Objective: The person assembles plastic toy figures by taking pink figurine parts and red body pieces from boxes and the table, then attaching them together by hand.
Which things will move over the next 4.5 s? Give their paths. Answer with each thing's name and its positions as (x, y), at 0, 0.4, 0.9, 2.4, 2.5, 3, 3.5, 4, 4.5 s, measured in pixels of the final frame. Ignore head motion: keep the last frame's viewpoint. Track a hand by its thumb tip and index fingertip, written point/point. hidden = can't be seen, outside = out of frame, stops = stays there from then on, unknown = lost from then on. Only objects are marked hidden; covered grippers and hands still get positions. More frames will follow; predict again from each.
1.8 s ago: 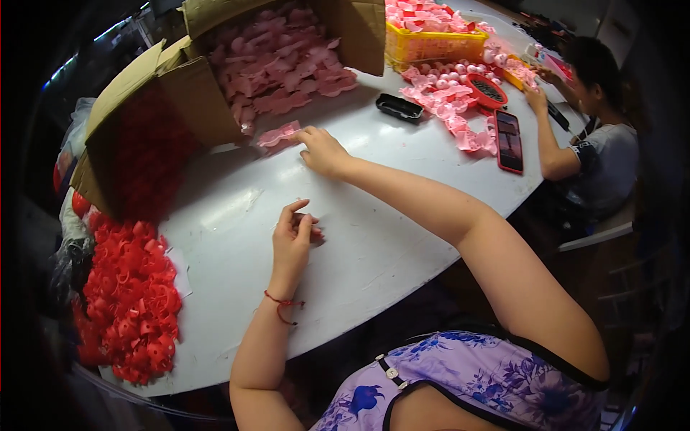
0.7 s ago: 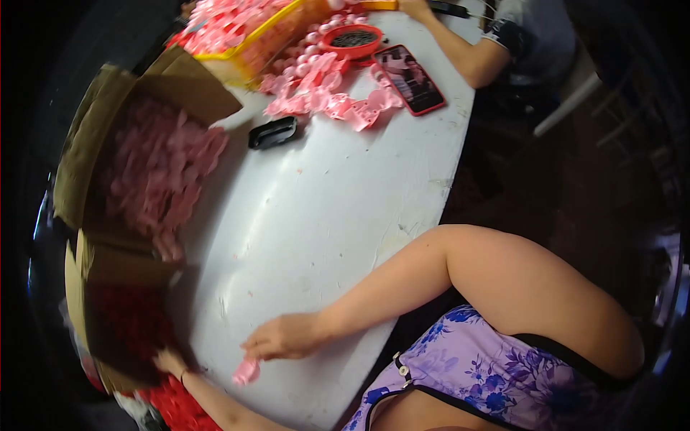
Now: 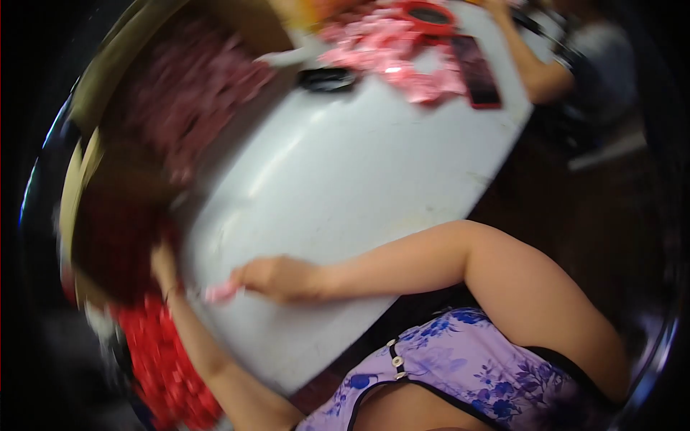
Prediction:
pink pig figurine shell: (222, 291) (235, 226) (228, 237) (219, 242) (220, 242) (222, 246) (272, 81) hidden hidden
red plastic dress piece: hidden (172, 300) (167, 288) (227, 261) (229, 261) (237, 264) (274, 104) hidden hidden
left hand: (162, 250)/(160, 237) (195, 249)/(179, 242) (174, 290)/(169, 294) (213, 271)/(226, 261) (215, 271)/(228, 261) (223, 261)/(232, 259) (233, 265)/(243, 252) (247, 262)/(246, 249) (254, 256)/(250, 243)
right hand: (250, 291)/(236, 284) (253, 239)/(247, 224) (242, 243)/(236, 237) (238, 240)/(226, 240) (240, 240)/(228, 242) (240, 266)/(231, 252) (283, 101)/(281, 94) outside (253, 87)/(248, 82)

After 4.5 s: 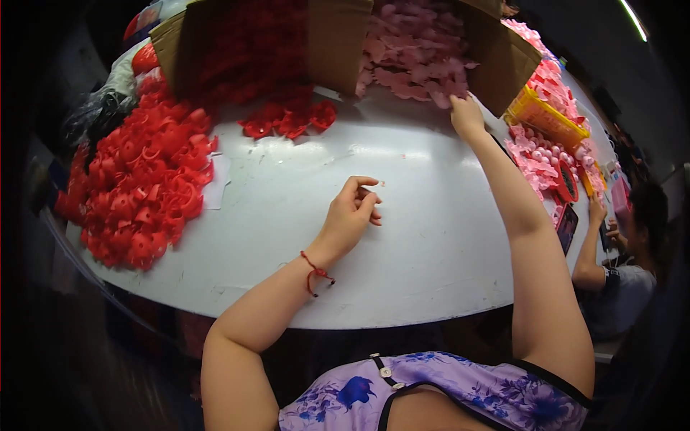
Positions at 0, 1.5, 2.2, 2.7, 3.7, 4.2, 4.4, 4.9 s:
pink pig figurine shell: (444, 97) (390, 174) (395, 175) hidden hidden hidden hidden hidden
pink pig figurine shell: hidden hidden hidden hidden (382, 102) (376, 182) (388, 171) (390, 171)
red plastic dress piece: hidden hidden hidden hidden hidden (284, 123) (341, 146) (366, 186)
left hand: (372, 197)/(376, 186) (360, 185)/(360, 180) (369, 183)/(361, 179) (354, 185)/(346, 180) (354, 190)/(351, 179) (284, 137)/(277, 125) (342, 157)/(343, 154) (372, 195)/(372, 183)
right hand: (454, 109)/(453, 102) (402, 195)/(388, 181) (390, 206)/(393, 186) (569, 80)/(563, 79) (394, 112)/(393, 109) (381, 193)/(367, 190) (390, 182)/(375, 179) (394, 183)/(383, 175)

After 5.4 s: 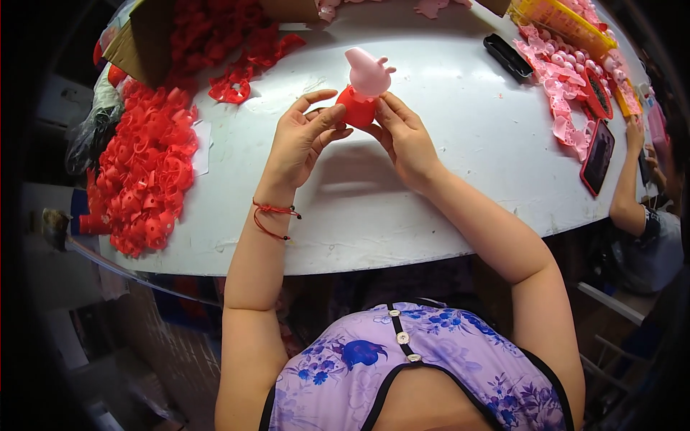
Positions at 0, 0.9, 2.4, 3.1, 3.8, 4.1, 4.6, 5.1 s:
pink pig figurine shell: (368, 84) (573, 4) hidden hidden hidden hidden hidden hidden
red plastic dress piece: (357, 109) (562, 19) hidden hidden hidden hidden hidden hidden
pink pig figurine shell: (430, 8) (430, 8) (430, 8) (430, 8) (430, 8) (430, 8) (426, 8) (419, 25)
left hand: (338, 106)/(335, 93) (356, 115)/(356, 105) (350, 119)/(353, 107) (351, 123)/(353, 110) (351, 121)/(354, 107) (358, 124)/(361, 110) (362, 125)/(365, 112) (369, 124)/(371, 110)
right hand: (384, 98)/(361, 92) (561, 7)/(560, 5) (613, 185)/(618, 178) (619, 172)/(612, 166) (623, 175)/(616, 168) (523, 110)/(525, 98) (438, 7)/(433, 0) (428, 26)/(420, 12)

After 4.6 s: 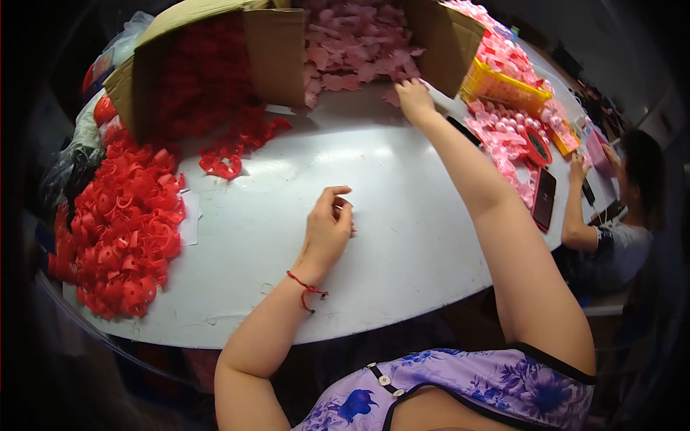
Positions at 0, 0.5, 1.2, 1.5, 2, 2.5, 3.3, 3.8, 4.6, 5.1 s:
pink pig figurine shell: (394, 96) (388, 113) (345, 180) (358, 170) (354, 169) (361, 174) hidden hidden hidden hidden
red plastic dress piece: hidden hidden (218, 160) (321, 169) (341, 187) (354, 193) hidden hidden hidden hidden
pink pig figurine shell: hidden hidden hidden hidden hidden hidden hidden (411, 83) (378, 161) (347, 199)
left hand: (349, 207)/(351, 195) (355, 205)/(356, 194) (235, 166)/(228, 160) (301, 171)/(308, 170) (321, 190)/(328, 186) (334, 189)/(325, 193) (330, 200)/(326, 191) (337, 205)/(335, 196) (353, 194)/(350, 186) (317, 179)/(324, 171)
right hand: (404, 95)/(399, 88) (396, 114)/(390, 101) (354, 188)/(342, 180) (361, 180)/(349, 172) (362, 182)/(348, 173) (358, 203)/(352, 186) (477, 69)/(473, 66) (411, 93)/(415, 76) (403, 148)/(381, 148) (361, 189)/(343, 192)

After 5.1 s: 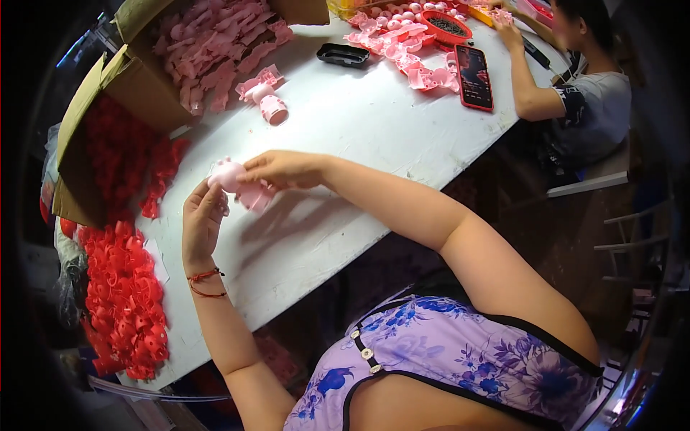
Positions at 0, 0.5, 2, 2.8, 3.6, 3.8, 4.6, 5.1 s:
pink pig figurine shell: (241, 184) (242, 173) (242, 147) hidden hidden hidden hidden hidden
red plastic dress piece: hidden (167, 194) (243, 166) hidden hidden hidden hidden hidden
pink pig figurine shell: (268, 105) (268, 105) (268, 105) (268, 105) (270, 108) (263, 116) (247, 132) (230, 145)
red plastic dress piece: hidden hidden (200, 165) (200, 165) (200, 165) (200, 165) (244, 173) (230, 162)
left hand: (208, 184)/(215, 171) (162, 202)/(155, 192) (233, 195)/(240, 178) (224, 192)/(228, 180) (220, 187)/(219, 173) (202, 183)/(196, 173) (229, 178)/(223, 183) (229, 168)/(218, 159)
right hand: (241, 171)/(236, 180) (243, 183)/(236, 174) (244, 169)/(238, 159) outside (264, 104)/(281, 94) (263, 119)/(275, 115) (253, 143)/(252, 132) (245, 152)/(238, 146)

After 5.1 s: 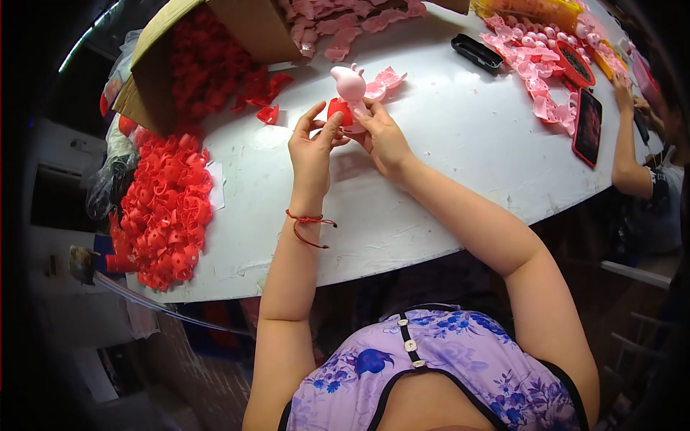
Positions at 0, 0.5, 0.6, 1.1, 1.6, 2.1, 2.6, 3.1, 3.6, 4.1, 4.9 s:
pink pig figurine shell: (350, 96) (336, 90) (336, 88) (336, 91) (331, 87) outside hidden hidden hidden hidden hidden
pink pig figurine shell: (385, 83) (385, 83) (385, 83) (385, 83) (385, 83) (385, 83) (385, 83) (343, 101) (356, 93) (341, 99) (332, 107)
red plastic dress piece: (268, 114) (268, 114) (268, 114) (268, 114) (268, 114) (268, 114) (268, 114) (268, 114) (338, 116) (327, 117) (329, 128)
left hand: (338, 118)/(328, 105) (328, 120)/(321, 103) (330, 119)/(322, 102) (337, 122)/(328, 105) (335, 118)/(330, 99) (332, 126)/(329, 110) (336, 128)/(334, 113) (262, 110)/(248, 106) (320, 117)/(331, 118) (308, 121)/(322, 117) (314, 123)/(326, 125)
right hand: (360, 109)/(352, 99) (356, 105)/(343, 98) (359, 103)/(343, 98) (362, 100)/(345, 97) (345, 118)/(341, 102) outside (408, 75)/(393, 65) (354, 108)/(344, 103) (359, 106)/(350, 99) (354, 112)/(341, 105) (340, 130)/(335, 114)

